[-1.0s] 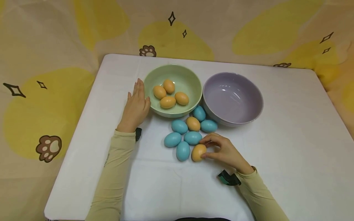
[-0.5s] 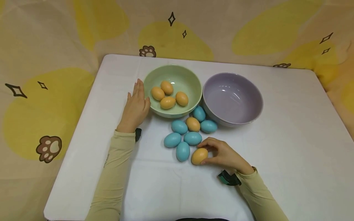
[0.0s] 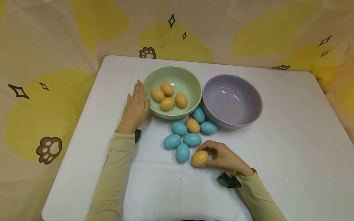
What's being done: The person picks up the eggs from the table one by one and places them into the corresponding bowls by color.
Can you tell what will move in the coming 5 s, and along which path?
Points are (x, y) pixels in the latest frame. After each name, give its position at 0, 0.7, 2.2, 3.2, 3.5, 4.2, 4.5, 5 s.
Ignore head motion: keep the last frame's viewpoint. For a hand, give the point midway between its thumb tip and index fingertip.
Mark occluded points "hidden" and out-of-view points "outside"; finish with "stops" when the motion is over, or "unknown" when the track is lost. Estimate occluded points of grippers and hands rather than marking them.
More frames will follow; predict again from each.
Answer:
yellow egg: (200, 158) (201, 157) (186, 127) (177, 108) stops
right hand: (197, 160) (199, 158) (184, 127) (176, 108) (176, 107) (178, 108) (186, 114) (198, 128)

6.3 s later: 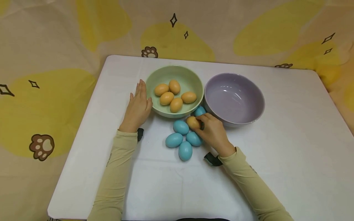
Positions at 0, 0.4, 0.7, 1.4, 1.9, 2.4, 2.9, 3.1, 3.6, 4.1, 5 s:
yellow egg: (193, 123) (193, 124) (192, 124) (192, 123) (191, 121) (187, 115) (183, 108) (181, 105) (179, 104) (174, 106) (174, 106)
right hand: (193, 124) (193, 124) (191, 125) (191, 123) (190, 121) (187, 116) (183, 108) (181, 105) (179, 103) (183, 103) (214, 103)

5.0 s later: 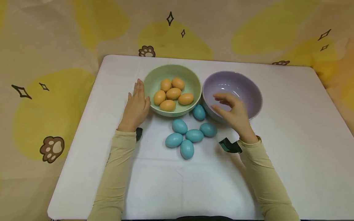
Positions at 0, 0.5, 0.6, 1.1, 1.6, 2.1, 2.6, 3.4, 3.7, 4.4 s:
blue egg: (174, 140) (174, 140) (174, 140) (174, 140) (174, 140) (176, 140) (177, 139) (198, 120) (211, 112) (224, 106)
left hand: (143, 88) (142, 88) (141, 88) (143, 93) (168, 141) (174, 141) (174, 140) (195, 121) (206, 112) (217, 106)
right hand: (212, 101) (251, 91) stops

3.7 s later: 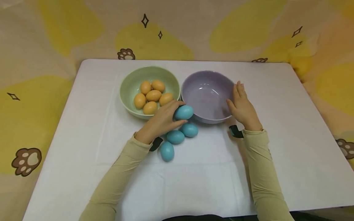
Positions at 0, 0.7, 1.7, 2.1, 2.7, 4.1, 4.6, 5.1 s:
blue egg: (184, 112) (196, 106) (198, 100) stops
blue egg: (167, 151) (167, 151) (167, 151) (167, 151) (167, 151) (160, 156) (159, 157) (160, 153)
left hand: (184, 113) (195, 106) (190, 103) (175, 105) (161, 133) (161, 159) (158, 162) (160, 158)

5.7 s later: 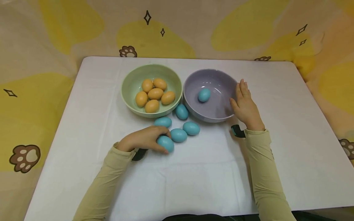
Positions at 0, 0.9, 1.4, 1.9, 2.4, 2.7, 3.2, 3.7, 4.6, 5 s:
blue egg: (165, 144) (175, 132) (189, 121) (196, 111) (199, 106) (203, 107) (199, 101) stops
left hand: (166, 147) (176, 135) (189, 122) (196, 110) (199, 105) (198, 105) (197, 106) (195, 108) (186, 125) (180, 129)

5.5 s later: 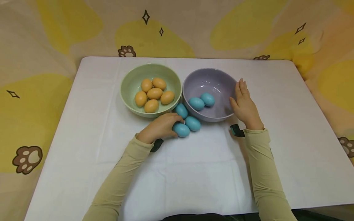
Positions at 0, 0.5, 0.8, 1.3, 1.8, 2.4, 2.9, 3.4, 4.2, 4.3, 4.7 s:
blue egg: (181, 130) (183, 129) (185, 129) (188, 123) (193, 113) (199, 105) (205, 106) stops
blue egg: hidden hidden hidden hidden (162, 137) (164, 150) (159, 149) (159, 149) (159, 149) (159, 149) (157, 143)
left hand: (178, 131) (180, 130) (182, 130) (184, 125) (191, 113) (196, 106) (195, 105) (194, 106) (168, 126) (165, 130) (160, 142)

